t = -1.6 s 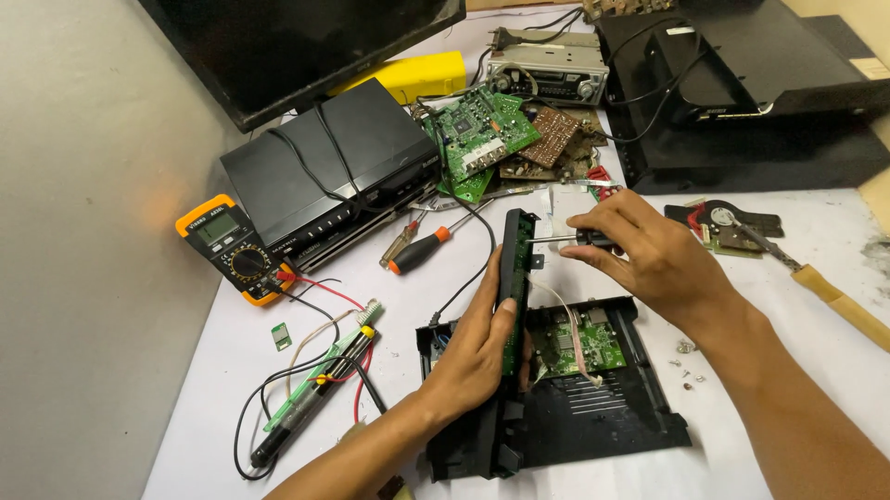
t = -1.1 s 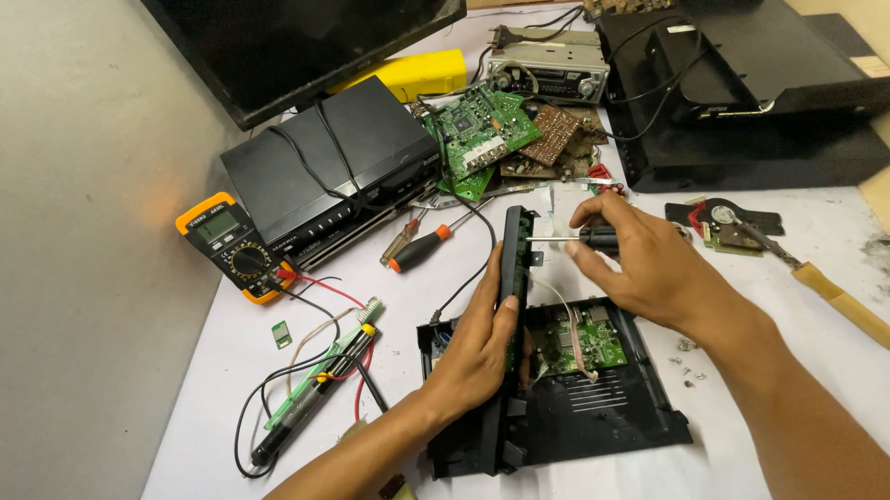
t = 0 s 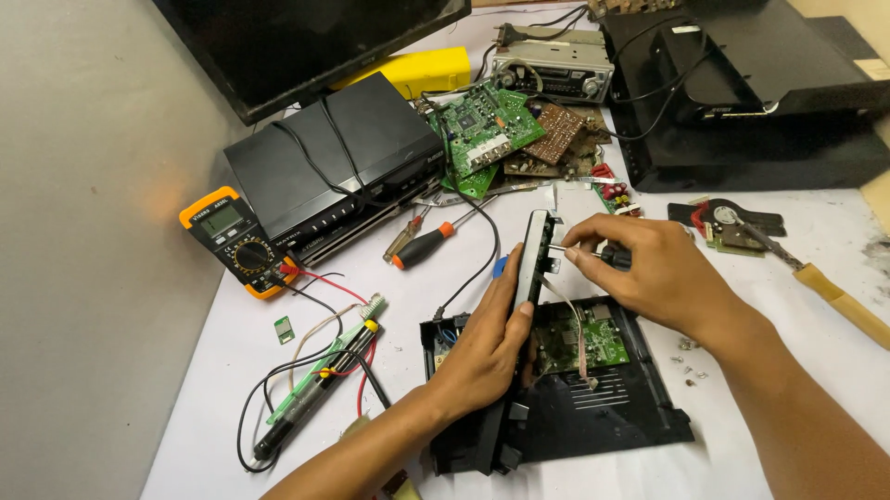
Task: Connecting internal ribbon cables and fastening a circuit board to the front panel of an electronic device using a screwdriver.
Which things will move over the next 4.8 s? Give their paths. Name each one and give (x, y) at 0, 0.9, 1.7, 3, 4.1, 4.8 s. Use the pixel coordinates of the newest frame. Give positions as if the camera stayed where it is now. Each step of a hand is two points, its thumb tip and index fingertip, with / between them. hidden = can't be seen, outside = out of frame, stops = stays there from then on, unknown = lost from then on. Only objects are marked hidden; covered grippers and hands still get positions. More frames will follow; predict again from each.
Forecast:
black front panel with green circuit board: (519, 340) (514, 336) (507, 322) (503, 322) (511, 326) (512, 325)
small black-handled screwdriver: (595, 253) (620, 248) (712, 350) (550, 276) (543, 268) (547, 267)
left hand: (528, 303)/(520, 244) (522, 295)/(513, 235) (498, 283)/(488, 232) (493, 282)/(500, 230) (501, 288)/(504, 244) (506, 288)/(507, 241)
right hand: (573, 258)/(567, 248) (585, 247)/(580, 250) (699, 368)/(689, 361) (527, 278)/(529, 257) (521, 262)/(519, 252) (526, 265)/(522, 249)

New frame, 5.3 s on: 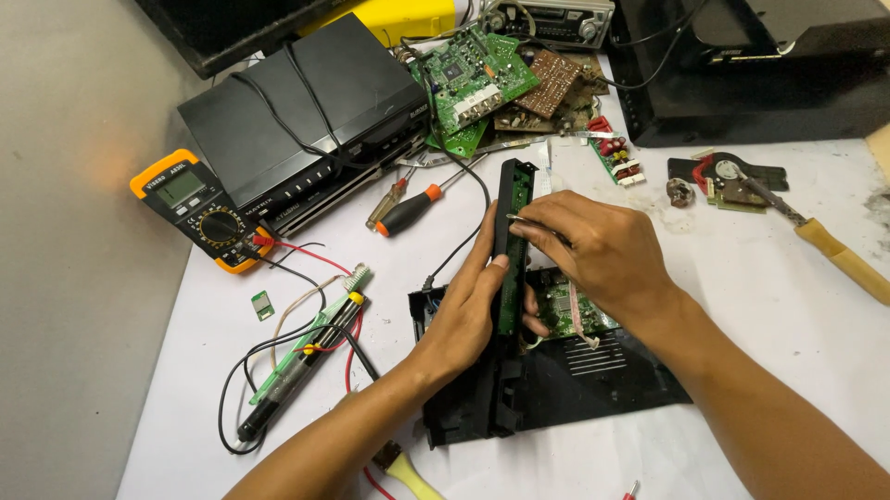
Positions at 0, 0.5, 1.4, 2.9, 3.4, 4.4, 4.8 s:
small black-handled screwdriver: (547, 229) (564, 207) (558, 224) (572, 222) stops
right hand: (520, 224)/(518, 215) (559, 202)/(539, 200) (556, 232)/(540, 215) (564, 211)/(564, 194) (559, 228)/(579, 199) (564, 226)/(565, 200) (560, 227)/(563, 193)

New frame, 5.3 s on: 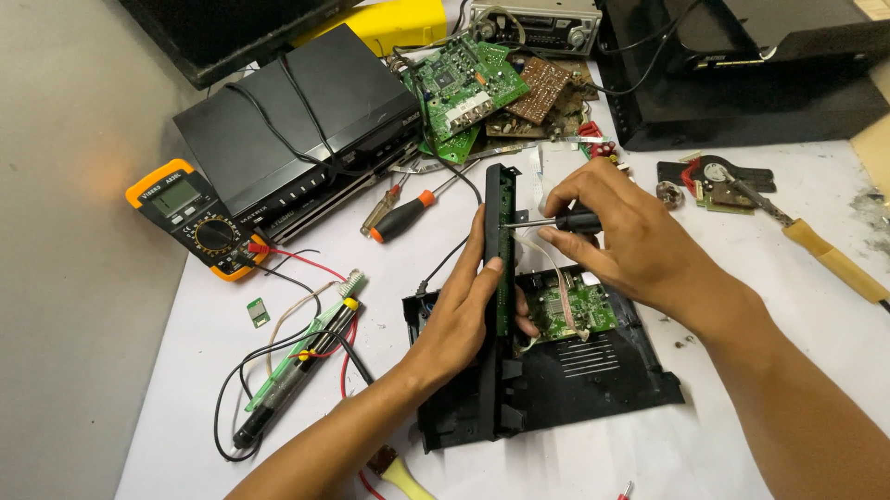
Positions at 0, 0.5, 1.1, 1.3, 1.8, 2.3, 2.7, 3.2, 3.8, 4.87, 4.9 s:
small black-handled screwdriver: (555, 222) (558, 222) (560, 227) (560, 223) (561, 218) (560, 225) (561, 227) (562, 236) (569, 235) (673, 238) (680, 244)
right hand: (545, 234)/(550, 211) (549, 233)/(553, 211) (549, 220)/(556, 221) (554, 233)/(552, 209) (548, 228)/(553, 197) (550, 237)/(555, 209) (552, 240)/(555, 221) (548, 248)/(550, 233) (550, 237)/(551, 218) (652, 228)/(647, 240) (659, 236)/(655, 249)

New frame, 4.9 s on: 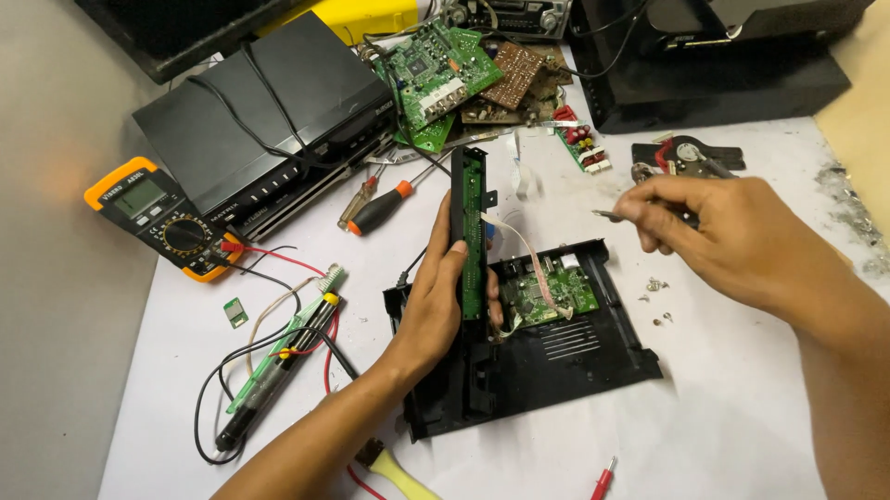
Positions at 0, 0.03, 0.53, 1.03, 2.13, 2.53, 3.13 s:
small black-handled screwdriver: (645, 217) (653, 222) (679, 280) (675, 278) (564, 262) (524, 244) (511, 247)
left hand: (460, 242)/(450, 184) (459, 243)/(449, 185) (458, 242)/(452, 187) (458, 244)/(450, 188) (453, 236)/(465, 186) (459, 248)/(463, 199) (461, 246)/(466, 193)
right hand: (625, 208)/(620, 220) (632, 216)/(629, 229) (662, 294)/(655, 284) (658, 290)/(649, 281) (529, 284)/(528, 250) (497, 251)/(490, 237) (490, 252)/(485, 238)

